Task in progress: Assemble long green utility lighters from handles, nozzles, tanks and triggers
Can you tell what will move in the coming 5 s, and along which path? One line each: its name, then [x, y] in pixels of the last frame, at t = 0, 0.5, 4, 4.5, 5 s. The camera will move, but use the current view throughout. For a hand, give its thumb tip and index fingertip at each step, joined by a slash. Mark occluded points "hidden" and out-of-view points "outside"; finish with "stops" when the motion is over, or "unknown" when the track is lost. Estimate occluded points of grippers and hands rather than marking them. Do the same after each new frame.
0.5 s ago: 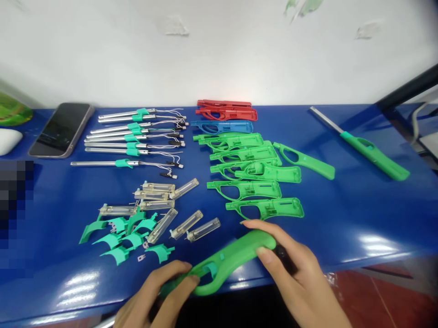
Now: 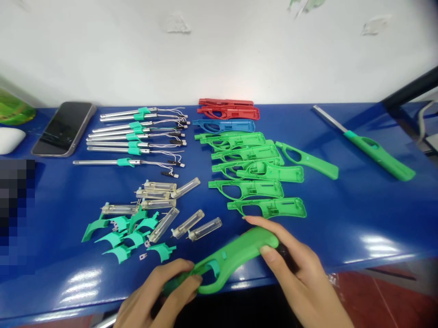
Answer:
green lighter body with nozzle and tank: [228, 265] [227, 261] [222, 257] [219, 260] [252, 244]
teal trigger: [213, 267] [212, 264] [205, 264] [201, 269] [237, 249]
black-handled screwdriver: [286, 255] [284, 252] [282, 250] [281, 255] [322, 252]
right hand: [258, 245]/[247, 218] [257, 245]/[249, 211] [247, 243]/[241, 216] [245, 248]/[238, 219] [283, 237]/[275, 209]

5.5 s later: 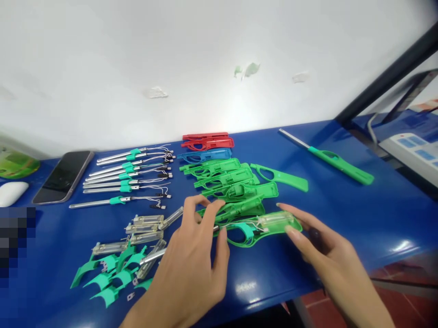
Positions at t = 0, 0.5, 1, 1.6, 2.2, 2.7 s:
green lighter body with nozzle and tank: [259, 229] [256, 228] [255, 230] [239, 238] [202, 244] [186, 245]
green handle cover half: [234, 210] [242, 205] stops
teal trigger: [245, 231] [242, 230] [243, 232] [225, 242] [179, 254] [133, 302]
black-handled screwdriver: [316, 240] [312, 240] [314, 243] [302, 251] [271, 252] [258, 255]
left hand: [221, 225]/[227, 203] [215, 222]/[231, 203] [205, 231]/[229, 222] [194, 240]/[212, 236] [145, 260]/[156, 263] [129, 263]/[145, 255]
right hand: [285, 223]/[279, 205] [283, 228]/[279, 208] [283, 230]/[279, 208] [268, 236]/[263, 215] [236, 238]/[237, 217] [224, 239]/[226, 215]

